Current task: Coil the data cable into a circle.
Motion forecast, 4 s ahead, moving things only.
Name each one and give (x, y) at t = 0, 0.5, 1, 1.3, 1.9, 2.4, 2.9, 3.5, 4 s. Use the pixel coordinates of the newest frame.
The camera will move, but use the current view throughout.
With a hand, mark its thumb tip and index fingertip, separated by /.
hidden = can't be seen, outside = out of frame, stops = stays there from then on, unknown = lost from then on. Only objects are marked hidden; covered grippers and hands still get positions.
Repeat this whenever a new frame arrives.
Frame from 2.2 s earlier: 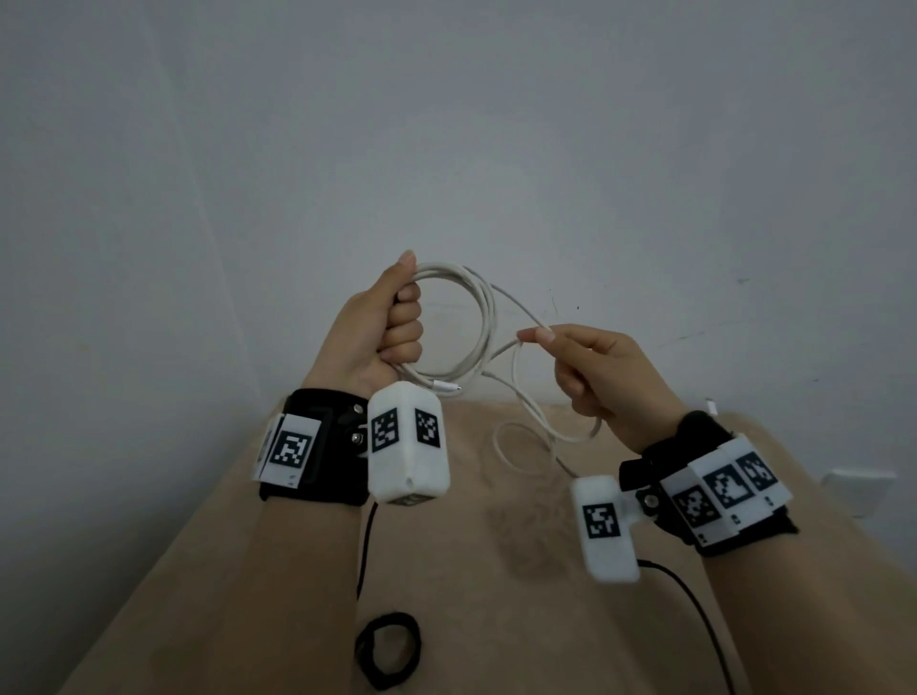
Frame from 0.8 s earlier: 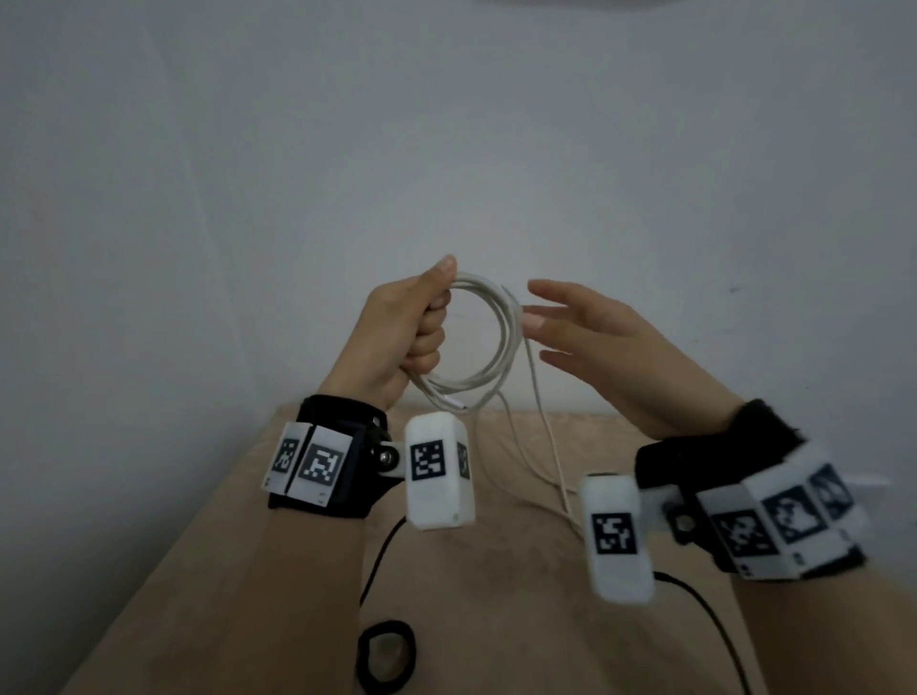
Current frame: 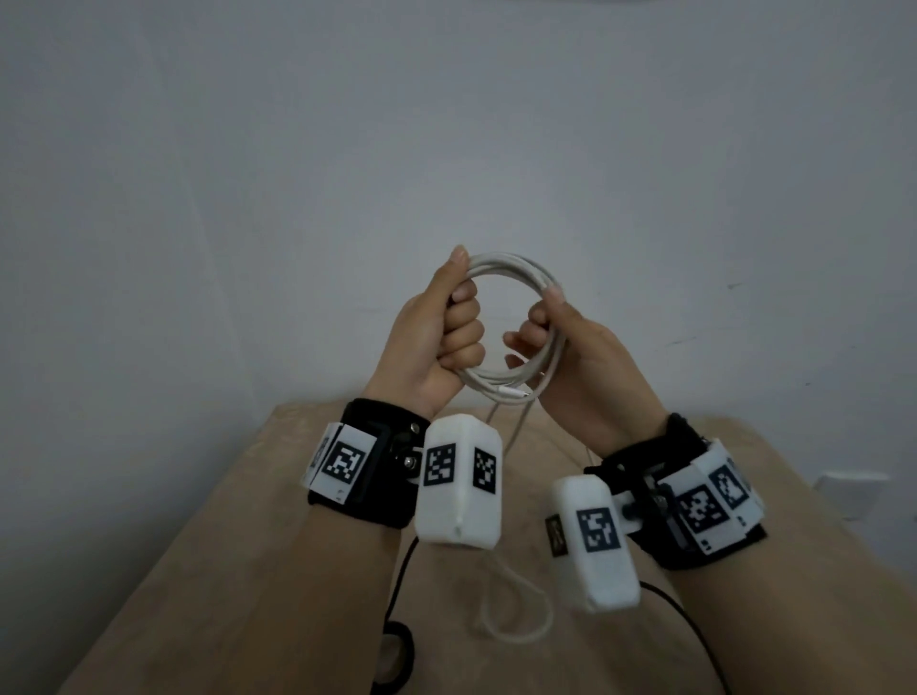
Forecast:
white data cable: (506, 327) (517, 341) (511, 401) (521, 433) (501, 346) (500, 387) (499, 410) (454, 336) (414, 308)
left hand: (462, 248)/(454, 301) (480, 267)/(477, 317) (530, 318)/(507, 372) (546, 365)/(516, 412) (471, 280)/(446, 324) (491, 319)/(479, 361) (520, 326)/(485, 375) (414, 257)/(400, 320) (339, 236)/(351, 305)
right hand: (550, 291)/(536, 319) (585, 288)/(556, 320) (526, 319)/(537, 370) (506, 352)/(524, 399) (542, 322)/(509, 327) (522, 344)/(503, 357) (509, 355)/(500, 377) (475, 422)/(453, 414) (532, 385)/(488, 392)

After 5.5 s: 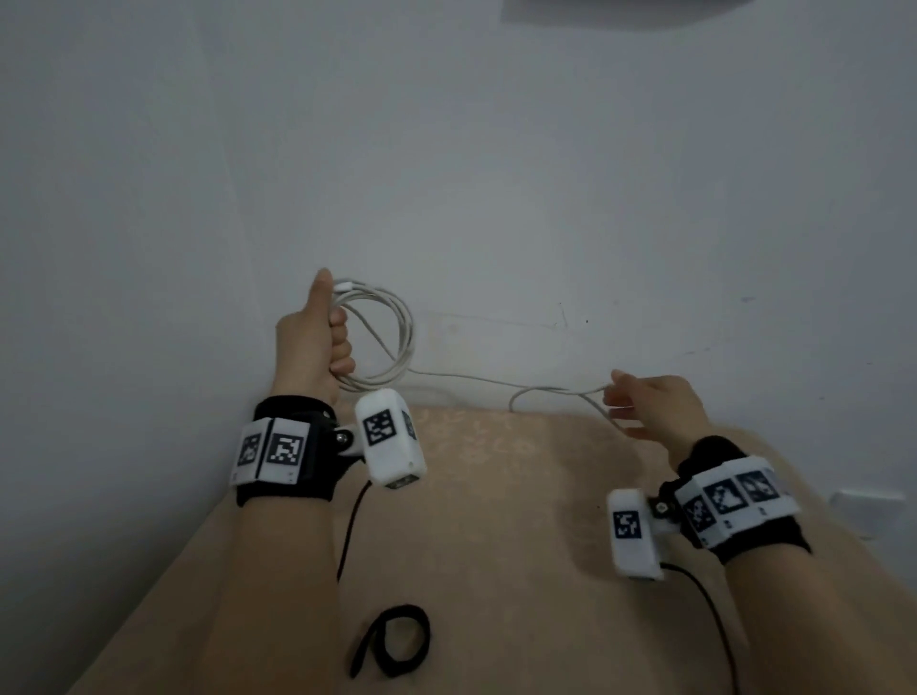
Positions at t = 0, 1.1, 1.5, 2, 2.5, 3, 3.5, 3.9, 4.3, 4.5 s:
white data cable: (371, 335) (434, 332) (409, 338) (392, 311) (410, 320) (369, 291) (346, 309) (404, 311) (492, 363) (494, 375)
left hand: (324, 267)/(331, 317) (415, 252)/(395, 309) (393, 260)/(372, 315) (344, 218)/(331, 294) (376, 233)/(360, 298) (300, 218)/(315, 285) (280, 239)/(296, 298) (358, 230)/(354, 295) (476, 261)/(437, 327) (496, 279)/(447, 338)
right hand: (613, 371)/(603, 398) (594, 434)/(588, 448) (597, 346)/(591, 353) (608, 388)/(605, 397) (566, 440)/(552, 433) (565, 448)/(551, 451) (647, 351)/(627, 328) (643, 385)/(654, 364) (522, 328)/(486, 322) (548, 314)/(510, 337)

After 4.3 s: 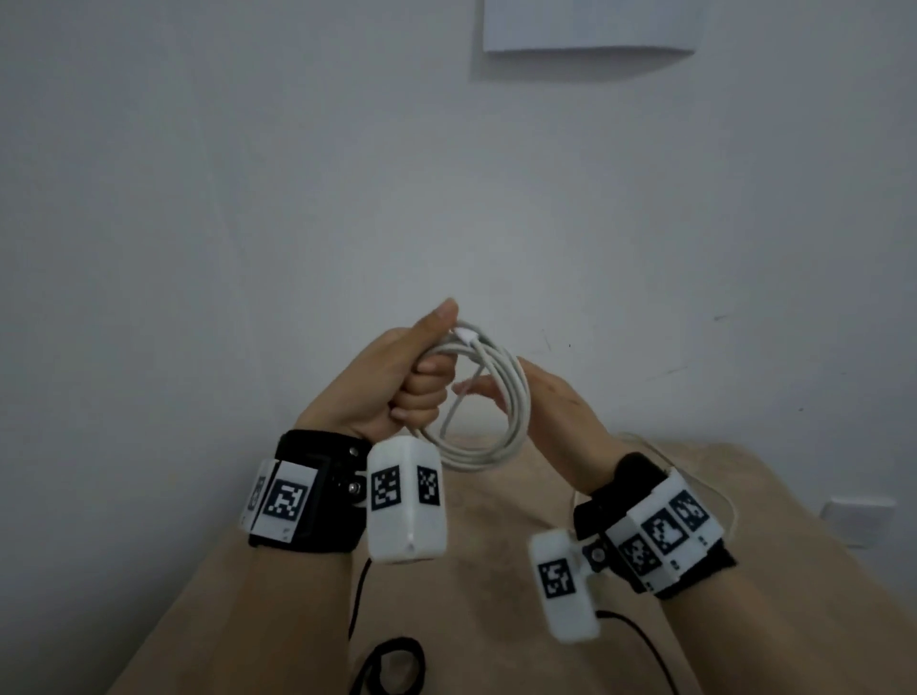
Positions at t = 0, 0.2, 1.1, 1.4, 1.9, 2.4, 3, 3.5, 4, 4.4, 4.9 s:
white data cable: (471, 396) (473, 407) (433, 364) (444, 332) (454, 315) (490, 337) (502, 356) (502, 436) (505, 423) (467, 375) (458, 349)
left hand: (450, 303)/(417, 364) (469, 318)/(428, 375) (426, 280)/(398, 339) (394, 256)/(389, 318) (382, 262)/(397, 325) (428, 299)/(446, 349) (449, 325)/(466, 365) (492, 351)/(494, 425) (515, 351)/(473, 386) (438, 306)/(418, 353) (404, 300)/(407, 355)
right hand: (499, 360)/(466, 356) (521, 347)/(488, 370) (530, 333)/(522, 349) (522, 338)/(518, 355) (522, 334)/(488, 352) (549, 339)/(526, 356) (561, 342)/(553, 370) (523, 379)/(534, 414) (534, 359)/(516, 403) (527, 360)/(501, 370) (515, 363)/(479, 379)

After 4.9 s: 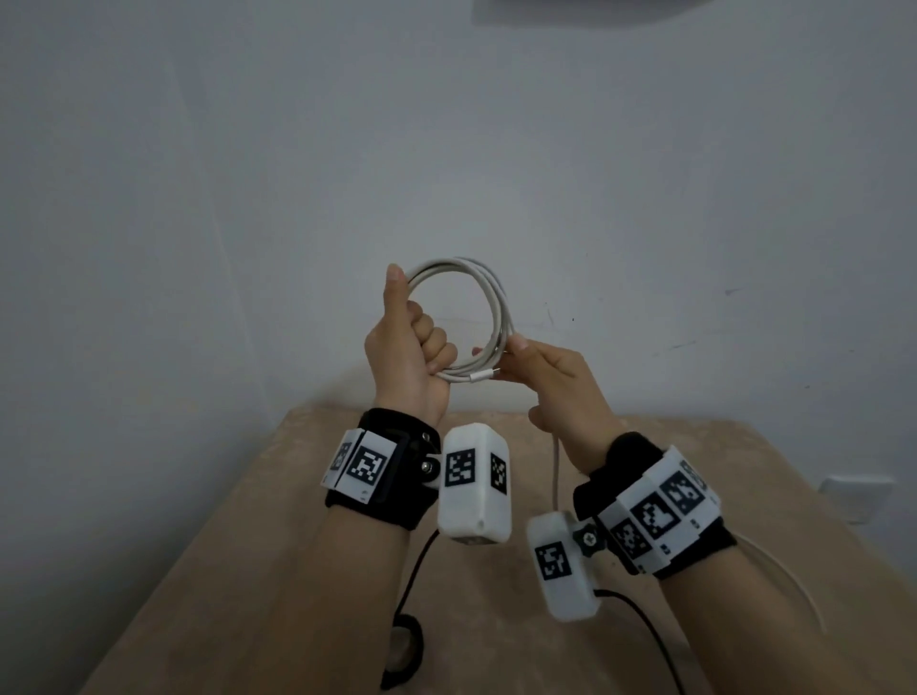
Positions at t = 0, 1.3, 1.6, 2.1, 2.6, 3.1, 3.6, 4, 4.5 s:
white data cable: (458, 320) (530, 324) (537, 357) (507, 446) (490, 414) (488, 407) (481, 357) (488, 342) (511, 348)
left hand: (400, 267)/(403, 326) (470, 304)/(488, 339) (499, 323)/(514, 338) (538, 380)/(507, 415) (508, 350)/(476, 379) (507, 349)/(477, 376) (454, 302)/(442, 338) (447, 293)/(445, 331) (462, 309)/(478, 328)
right hand: (519, 335)/(480, 352) (591, 310)/(564, 331) (587, 317)/(571, 343) (517, 375)/(515, 415) (541, 346)/(530, 385) (529, 390)/(547, 371) (532, 333)/(524, 315) (545, 325)/(510, 349) (560, 334)/(532, 332)

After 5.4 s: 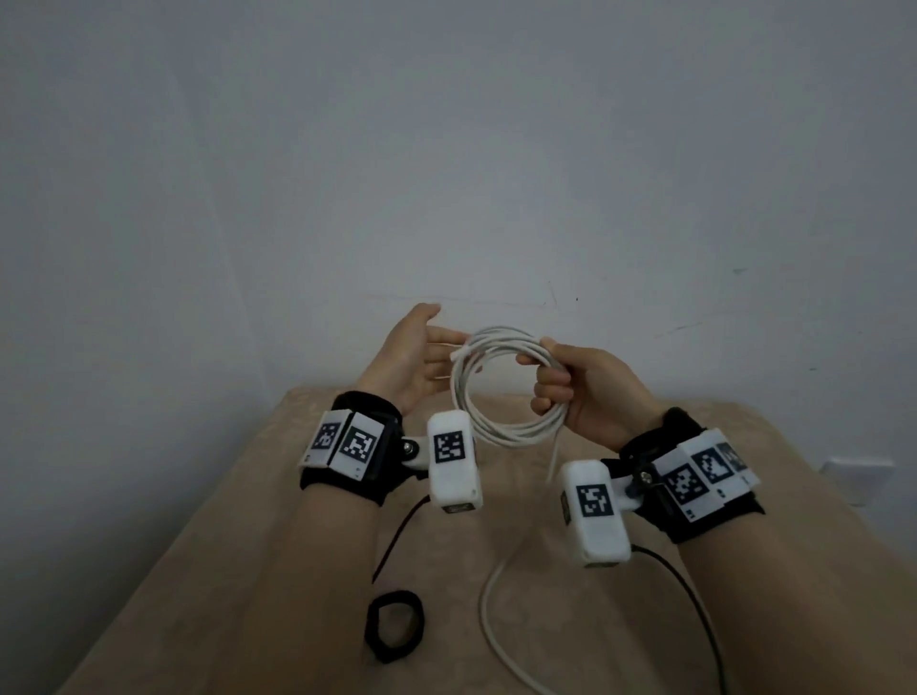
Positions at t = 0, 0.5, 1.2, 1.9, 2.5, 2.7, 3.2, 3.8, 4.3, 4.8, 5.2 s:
white data cable: (509, 387) (514, 434) (461, 335) (493, 319) (516, 326) (527, 326) (545, 344) (531, 425) (514, 368) (475, 326) (477, 314)
left hand: (444, 310)/(476, 345) (559, 353)/(516, 405) (461, 277)/(426, 316) (441, 263)/(440, 325) (462, 290)/(472, 347) (474, 293)/(485, 344) (524, 314)/(517, 328) (537, 385)/(513, 406) (499, 305)/(473, 333) (441, 273)/(427, 309) (436, 265)/(425, 302)
right hand: (544, 343)/(520, 361) (520, 368)/(509, 397) (545, 341)/(534, 345) (554, 294)/(507, 315) (565, 295)/(536, 312) (579, 295)/(553, 311) (582, 298)/(572, 314) (519, 349)/(514, 393) (568, 304)/(532, 339) (579, 309)/(556, 326) (565, 306)/(555, 329)

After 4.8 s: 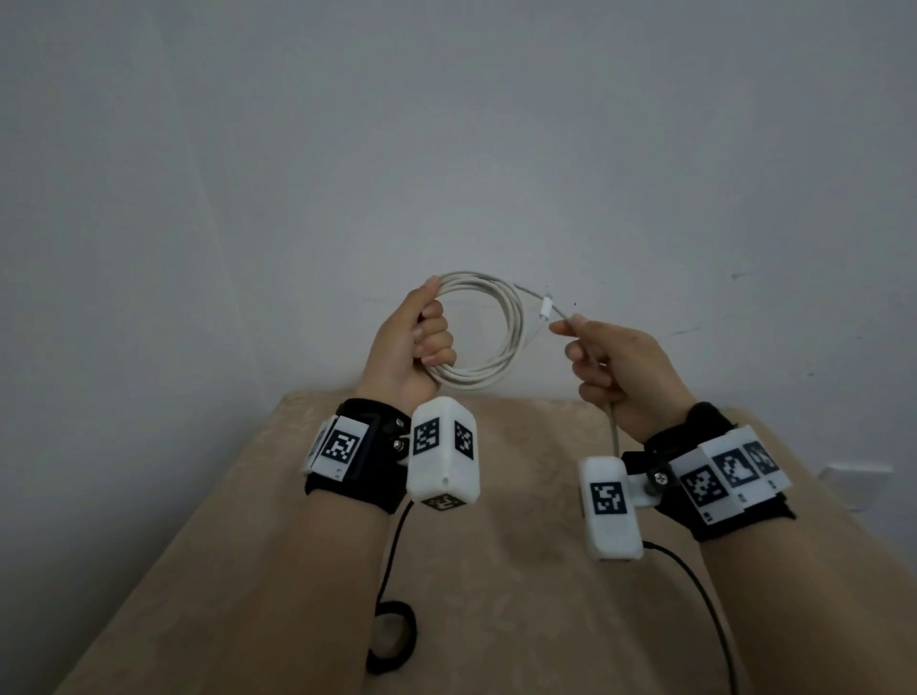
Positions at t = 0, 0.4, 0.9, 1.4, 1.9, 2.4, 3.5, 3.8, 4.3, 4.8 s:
white data cable: (473, 331) (475, 319) (498, 314) (538, 313) (536, 380) (539, 435) (479, 333) (477, 325) (485, 325) (462, 326)
left hand: (438, 278)/(424, 314) (433, 269)/(423, 307) (444, 281)/(448, 319) (490, 293)/(497, 328) (523, 378)/(517, 363) (531, 408)/(538, 406) (452, 312)/(464, 314) (452, 303)/(463, 305) (460, 303)/(473, 304) (439, 306)/(450, 307)
right hand: (577, 314)/(555, 331) (563, 311)/(553, 334) (545, 309)/(494, 318) (584, 308)/(558, 307) (567, 323)/(537, 350) (517, 354)/(528, 407) (542, 327)/(531, 349) (537, 324)/(542, 347) (527, 341)/(522, 343) (516, 351)/(500, 343)

